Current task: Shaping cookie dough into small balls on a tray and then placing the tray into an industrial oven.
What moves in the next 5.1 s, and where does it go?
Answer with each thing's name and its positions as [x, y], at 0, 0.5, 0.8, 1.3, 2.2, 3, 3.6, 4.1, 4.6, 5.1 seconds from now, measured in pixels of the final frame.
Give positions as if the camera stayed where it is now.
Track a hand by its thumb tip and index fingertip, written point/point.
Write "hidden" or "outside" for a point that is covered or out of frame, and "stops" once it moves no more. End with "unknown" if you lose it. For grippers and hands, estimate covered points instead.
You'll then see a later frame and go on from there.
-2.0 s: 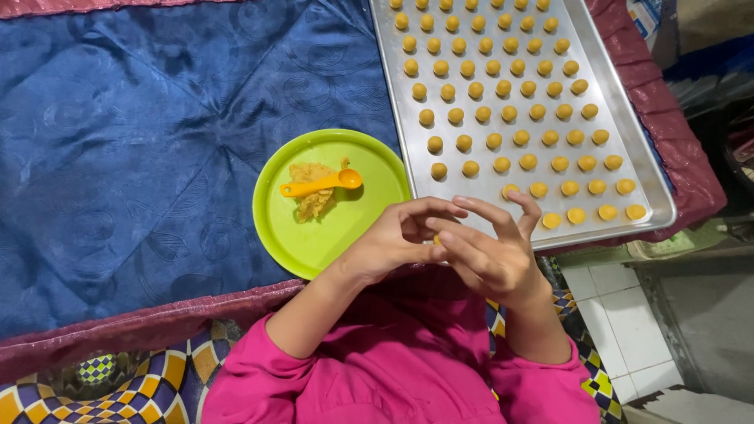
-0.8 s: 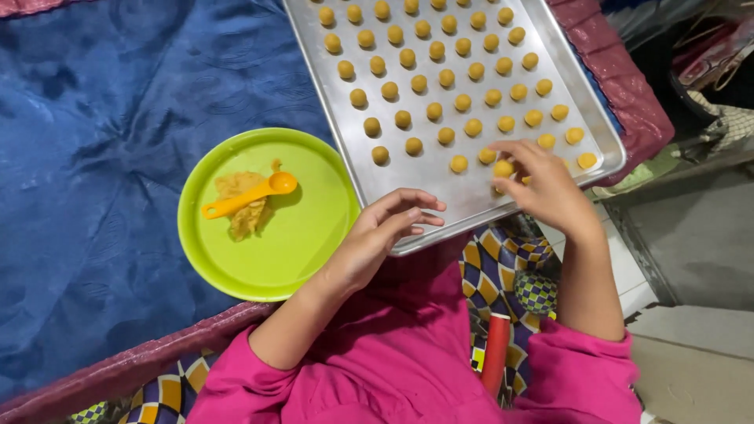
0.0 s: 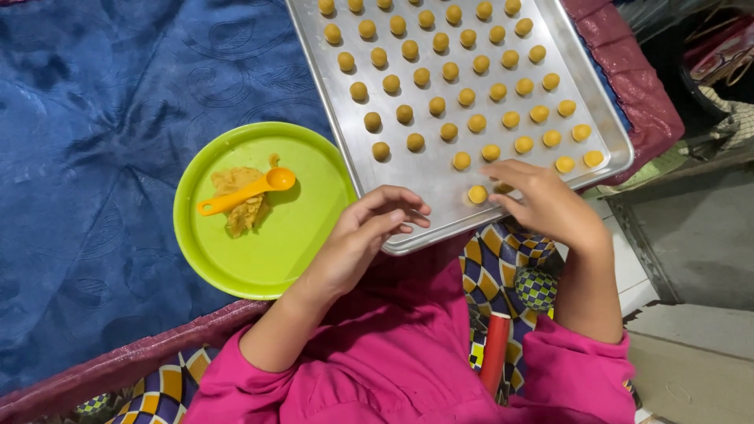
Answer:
orange measuring spoon: [249, 191] [249, 191] [249, 191] [258, 187] [197, 127] [215, 137] [248, 160] [247, 155] [258, 167] [253, 165]
small yellow dough ball: hidden hidden hidden hidden hidden [264, 128] [261, 136] [263, 129] [278, 140] [275, 144]
left hand: [400, 212]/[418, 197] [329, 221]/[350, 204] [268, 212]/[267, 187] [245, 197]/[242, 191] [202, 140]/[208, 143] [220, 150]/[220, 151] [251, 170]/[251, 166] [246, 169]/[247, 165] [254, 178]/[255, 177] [251, 177]/[254, 177]
right hand: [491, 201]/[479, 178] [483, 188]/[473, 169] [441, 189]/[422, 171] [306, 193]/[294, 177] [261, 207]/[249, 178] [264, 142]/[255, 110] [265, 138]/[259, 131] [306, 110]/[290, 52] [270, 146]/[253, 131] [279, 172]/[251, 129]

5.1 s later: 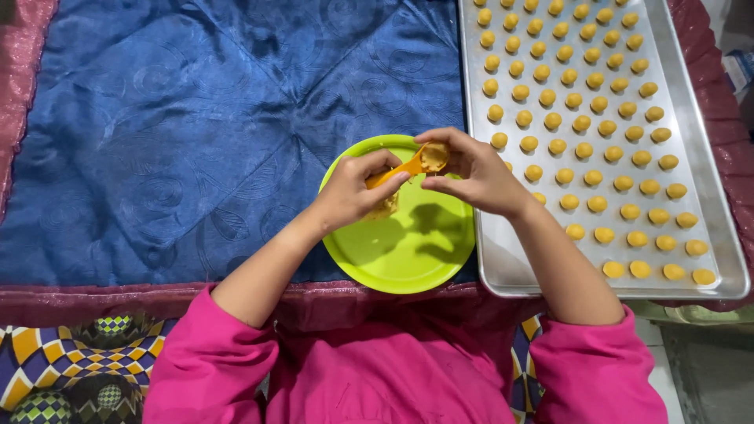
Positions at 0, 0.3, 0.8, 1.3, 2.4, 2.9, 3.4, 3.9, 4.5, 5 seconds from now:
orange measuring spoon: [410, 167] [415, 172] [415, 170] [415, 171] [439, 232] [419, 255] stops
small yellow dough ball: [434, 157] [439, 157] [437, 160] [437, 154] [473, 124] hidden hidden hidden hidden hidden
left hand: [403, 177]/[403, 177] [405, 180]/[405, 179] [406, 180]/[405, 178] [408, 180]/[405, 181] [429, 237]/[423, 219] [424, 237]/[420, 159] [435, 237]/[434, 194] [430, 267]/[449, 229] [410, 237]/[457, 212] [429, 252]/[469, 205]
right hand: [429, 180]/[418, 138] [432, 161]/[421, 148] [442, 160]/[423, 143] [425, 161]/[426, 141] [471, 147]/[468, 105] [414, 237]/[403, 230] [403, 302]/[402, 235] [379, 335]/[351, 271] [394, 330]/[363, 244] [400, 335]/[356, 260]

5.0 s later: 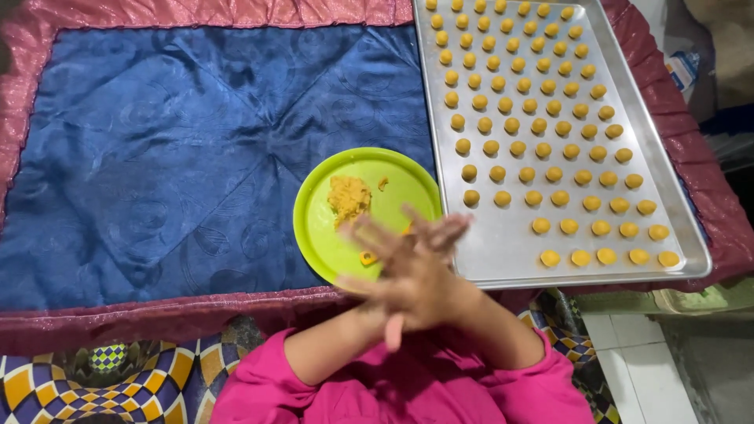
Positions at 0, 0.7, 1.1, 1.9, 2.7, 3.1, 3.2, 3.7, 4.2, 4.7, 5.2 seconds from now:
small yellow dough ball: hidden hidden hidden hidden hidden hidden hidden [404, 242] [448, 237] [446, 250] [451, 256]
left hand: [404, 249]/[440, 203] [403, 229]/[436, 201] [408, 230]/[430, 236] [407, 217]/[436, 197] [419, 214]/[451, 202] [424, 230]/[447, 209] [419, 215]/[449, 203] [406, 206]/[436, 197] [437, 235]/[456, 199] [449, 252]/[459, 222] [447, 264]/[462, 233]
right hand: [384, 329]/[338, 263] [398, 326]/[357, 246] [400, 307]/[371, 222] [391, 328]/[356, 243] [396, 312]/[369, 225] [402, 321]/[363, 238] [402, 313]/[373, 224] [406, 254]/[406, 219] [429, 248]/[445, 219] [429, 251]/[455, 230] [435, 257]/[456, 239]

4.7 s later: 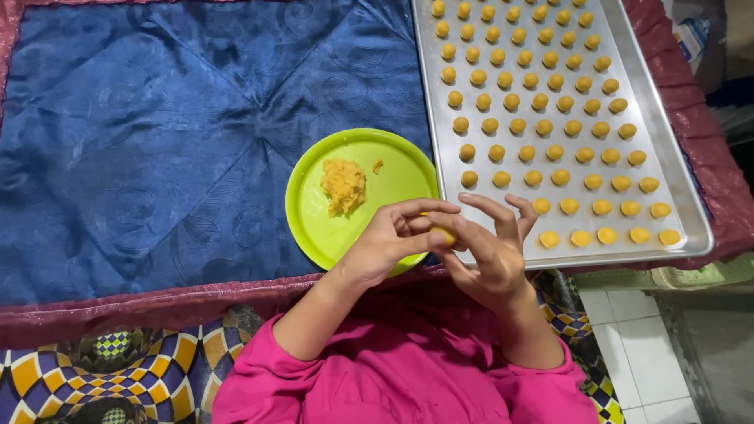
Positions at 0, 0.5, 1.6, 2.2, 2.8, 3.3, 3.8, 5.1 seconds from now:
orange measuring spoon: [376, 238] [376, 238] [376, 238] [376, 238] [376, 238] [389, 227] [295, 172] [317, 178]
small yellow dough ball: [442, 237] [446, 243] [452, 255] [526, 201] [511, 210] stops
left hand: [444, 238]/[456, 206] [442, 251]/[458, 217] [444, 257]/[464, 220] [412, 237]/[441, 212] [398, 252]/[402, 221] [383, 245]/[373, 234] [308, 194]/[308, 184] [326, 196]/[329, 188]
right hand: [424, 237]/[451, 217] [430, 244]/[451, 226] [441, 262]/[446, 235] [522, 209]/[520, 183] [508, 219]/[507, 204] [448, 207]/[435, 178] [343, 213]/[336, 173] [371, 158]/[351, 138]

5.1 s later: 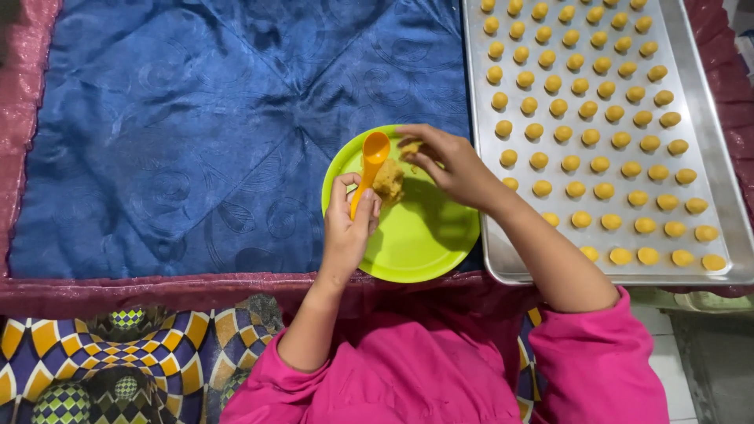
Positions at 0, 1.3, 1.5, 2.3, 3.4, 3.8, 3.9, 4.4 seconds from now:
orange measuring spoon: [369, 173] [371, 178] [373, 174] [370, 180] [374, 180] [375, 181] [380, 182] [382, 182]
small yellow dough piece: [410, 150] [427, 146] [431, 143] hidden hidden [444, 133] stops
left hand: [364, 191]/[367, 183] [368, 195]/[369, 186] [369, 196]/[371, 186] [369, 198]/[368, 185] [373, 198]/[374, 186] [375, 198]/[377, 185] [377, 199]/[379, 185] [379, 200]/[383, 187]
right hand: [413, 155]/[395, 134] [443, 133]/[410, 131] [424, 154]/[414, 137] [411, 175]/[403, 163] [419, 147]/[411, 140] [441, 139]/[427, 126] [437, 142]/[425, 130] [455, 142]/[431, 112]

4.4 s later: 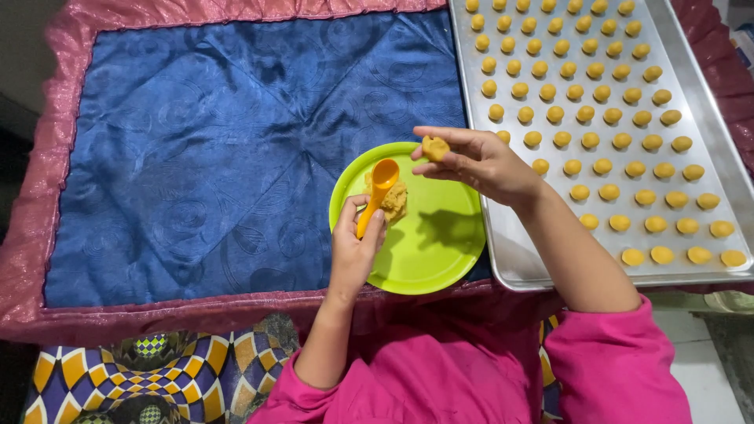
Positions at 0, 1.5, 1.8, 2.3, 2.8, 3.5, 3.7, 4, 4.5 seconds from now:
orange measuring spoon: [377, 197] [396, 208] [401, 211] [402, 213] [401, 209] [405, 212] [398, 208] [405, 210] [411, 212]
small yellow dough piece: [435, 148] [410, 185] [413, 189] [411, 192] [410, 187] [435, 174] [442, 171] [454, 165] [428, 171]
left hand: [377, 214]/[380, 201] [397, 226]/[405, 219] [401, 228]/[410, 223] [406, 230]/[411, 238] [406, 230]/[410, 243] [402, 226]/[414, 239] [394, 222]/[411, 234] [399, 224]/[407, 223] [402, 227]/[410, 232]
right hand: [445, 154]/[421, 127] [415, 188]/[397, 165] [411, 186]/[396, 183] [413, 179]/[397, 182] [418, 198]/[400, 179] [417, 188]/[410, 178] [421, 176]/[415, 165] [455, 156]/[440, 139] [415, 200]/[410, 158]

